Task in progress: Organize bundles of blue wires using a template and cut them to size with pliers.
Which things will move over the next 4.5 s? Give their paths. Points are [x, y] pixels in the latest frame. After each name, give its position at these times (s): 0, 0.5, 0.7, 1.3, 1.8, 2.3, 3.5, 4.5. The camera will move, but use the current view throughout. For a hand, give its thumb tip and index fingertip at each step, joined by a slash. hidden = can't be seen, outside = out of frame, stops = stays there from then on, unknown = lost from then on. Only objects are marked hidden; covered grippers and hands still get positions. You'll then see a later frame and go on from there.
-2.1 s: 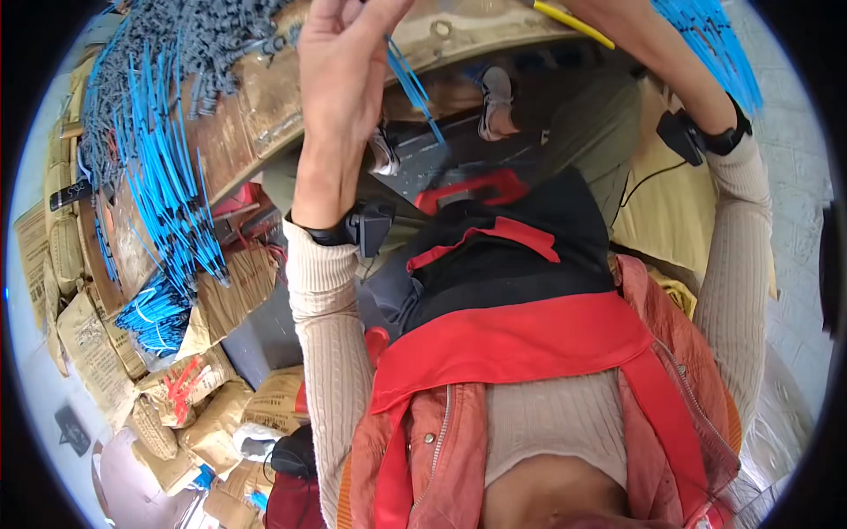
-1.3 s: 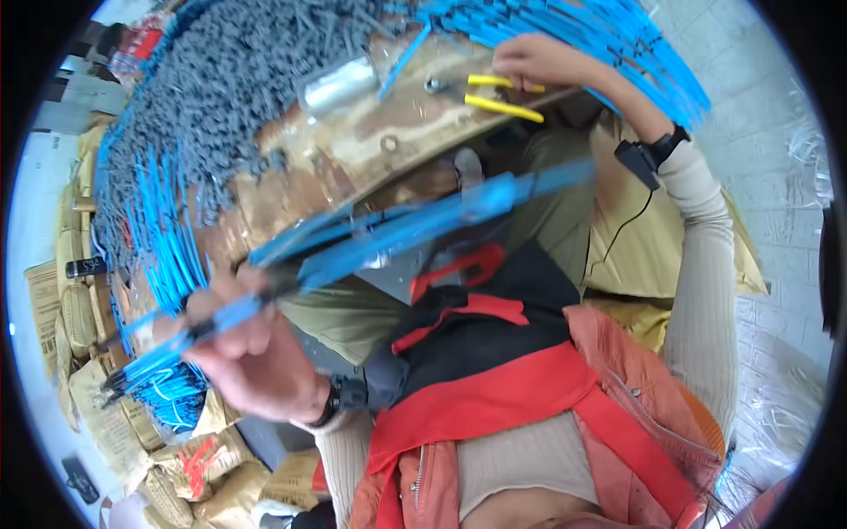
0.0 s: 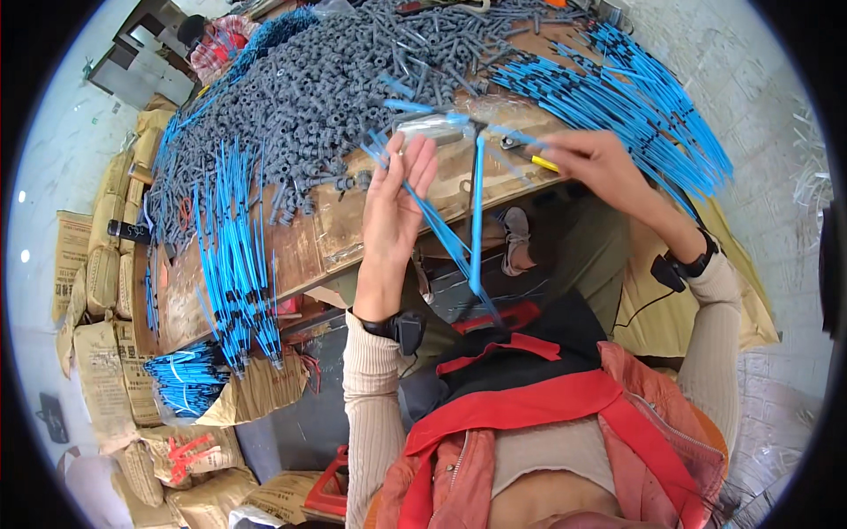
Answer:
bundle of blue wires with black tips: [437, 225] [421, 244] [373, 256] [461, 217] [461, 200] [406, 247] [437, 215] [430, 219]
left hand: [388, 155]/[397, 135] [340, 231]/[350, 220] [339, 264]/[332, 253] [443, 165]/[442, 148] [462, 159]/[438, 133] [347, 213]/[353, 195] [417, 150]/[416, 134] [412, 146]/[407, 128]
right hand: [545, 157]/[533, 149] [528, 169]/[529, 167] [535, 94]/[544, 87] [537, 96]/[536, 85] [527, 136]/[508, 106] [509, 106]/[509, 96] [534, 68]/[536, 63] [517, 76]/[520, 66]

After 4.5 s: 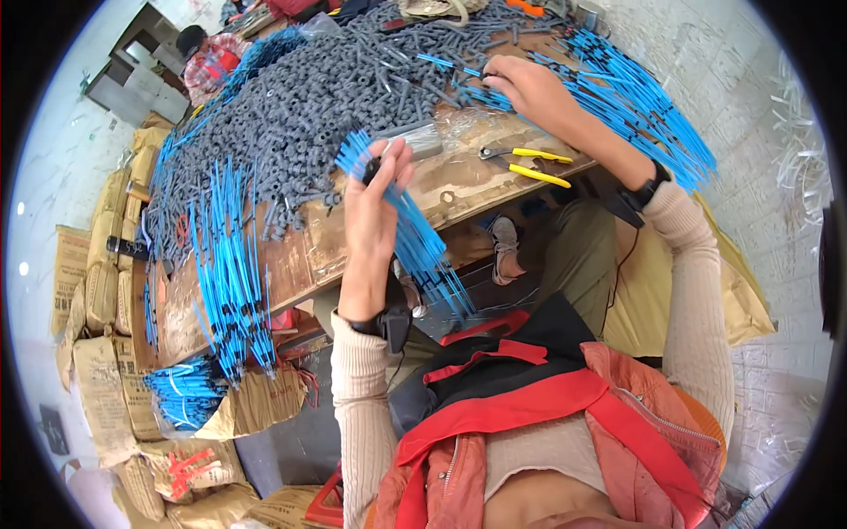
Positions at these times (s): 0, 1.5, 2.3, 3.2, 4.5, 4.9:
bundle of blue wires with black tips: [408, 227] [424, 252] [450, 307] [457, 311] [451, 278] [440, 243]
left hand: [387, 156]/[383, 140] [437, 249]/[444, 230] [460, 301]/[469, 286] [467, 306]/[479, 293] [469, 286]/[471, 268] [455, 248]/[463, 237]
right hand: [489, 81]/[492, 72] [397, 128]/[402, 129] [479, 282]/[447, 272] [474, 284]/[459, 277] [422, 219]/[409, 205] [406, 150]/[409, 140]

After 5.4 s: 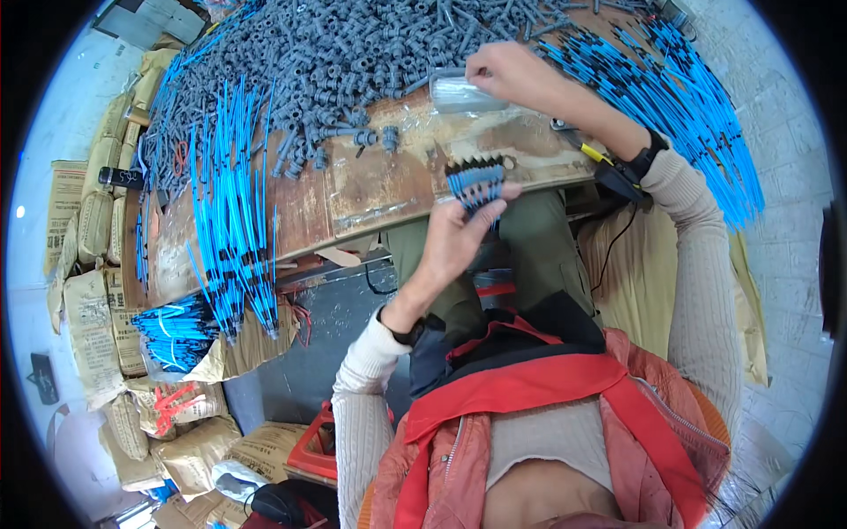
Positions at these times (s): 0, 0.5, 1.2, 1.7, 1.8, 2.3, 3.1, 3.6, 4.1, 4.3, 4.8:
thin metal wire: [470, 205] [434, 204] [437, 201] [434, 197] [435, 197] [438, 196] [436, 194] [437, 195] [466, 186] [464, 186] [472, 186]
right hand: [475, 77]/[474, 73] [535, 178]/[492, 151] [541, 170]/[516, 152] [523, 181]/[516, 152] [527, 179]/[520, 152] [525, 185]/[520, 158] [529, 182]/[515, 153] [525, 170]/[508, 152] [518, 174]/[497, 153] [515, 184]/[497, 157] [516, 188]/[490, 163]

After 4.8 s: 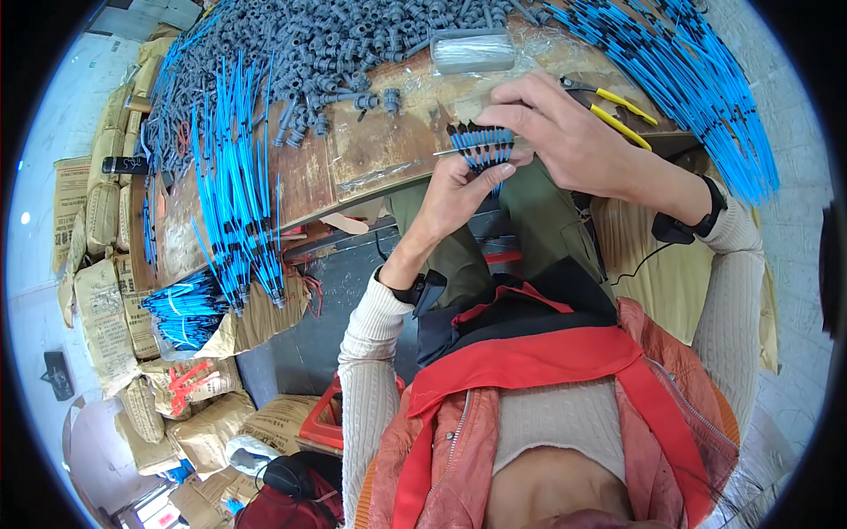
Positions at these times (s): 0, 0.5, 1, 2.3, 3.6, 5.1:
bundle of blue wires with black tips: [484, 151] [490, 146] [480, 153] [455, 166] [473, 172] [474, 174]
thin metal wire: [476, 145] [483, 142] hidden [435, 95] [498, 203] [499, 208]
left hand: [508, 169]/[520, 151] [513, 165]/[526, 149] outside [443, 190]/[414, 163] [487, 182]/[494, 142] [476, 171]/[494, 140]
right hand: [521, 145]/[492, 117] [544, 124]/[529, 107] [511, 111]/[448, 153] [426, 140]/[431, 134] [485, 80]/[475, 71] [519, 105]/[495, 94]

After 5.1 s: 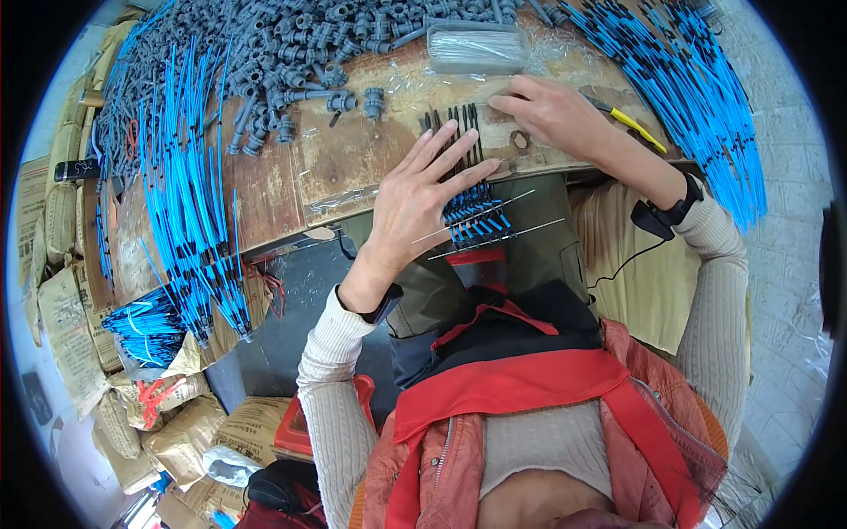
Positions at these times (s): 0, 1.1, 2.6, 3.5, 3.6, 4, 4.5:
bundle of blue wires with black tips: [470, 198] [469, 193] [471, 185] [473, 188] [466, 184] [491, 208] [491, 202]
thin metal wire: [498, 239] [500, 232] [511, 205] hidden hidden hidden hidden
left hand: [472, 195]/[496, 160] [482, 205]/[496, 152] [489, 204]/[505, 154] [483, 202]/[485, 150] [484, 201]/[481, 152] [501, 217]/[497, 184] [374, 120]/[359, 108]
right hand: [522, 116]/[497, 101] [481, 119]/[453, 104] [478, 118]/[452, 102] [450, 227]/[426, 176] [445, 211]/[436, 182] [475, 221]/[455, 186] [471, 198]/[457, 174]

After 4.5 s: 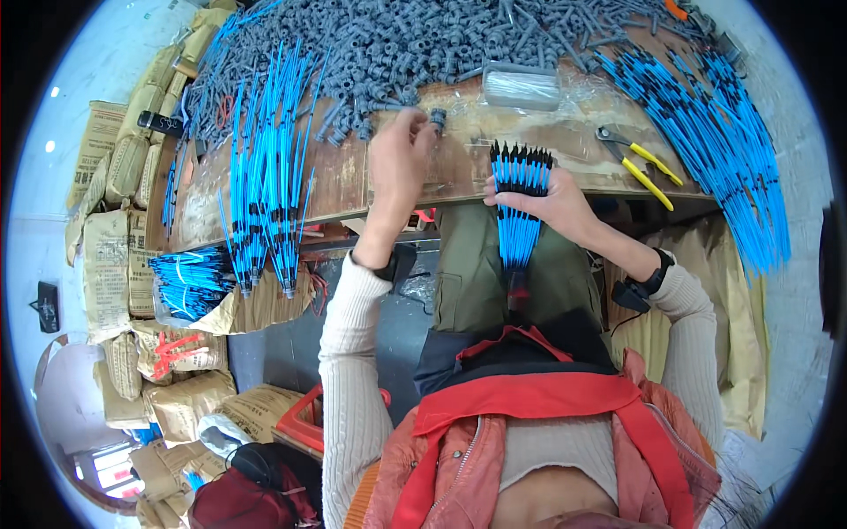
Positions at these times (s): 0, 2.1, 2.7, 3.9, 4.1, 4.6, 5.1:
bundle of blue wires with black tips: [519, 209] [509, 202] [509, 202] [500, 200] [501, 200] [498, 201] [491, 199]
gray plastic ring connector: [437, 120] [465, 129] [465, 131] [456, 122] stops
left hand: [436, 135]/[426, 124] [465, 146]/[459, 115] [475, 147]/[460, 115] [455, 140]/[445, 112] [459, 138]/[446, 111] [453, 135]/[451, 111] [442, 135]/[448, 109]
right hand: [503, 203]/[494, 183] [490, 187]/[482, 181] [488, 192]/[481, 184] [493, 172]/[495, 170] [492, 170]/[494, 168] [493, 170]/[487, 168] [490, 166]/[482, 161]

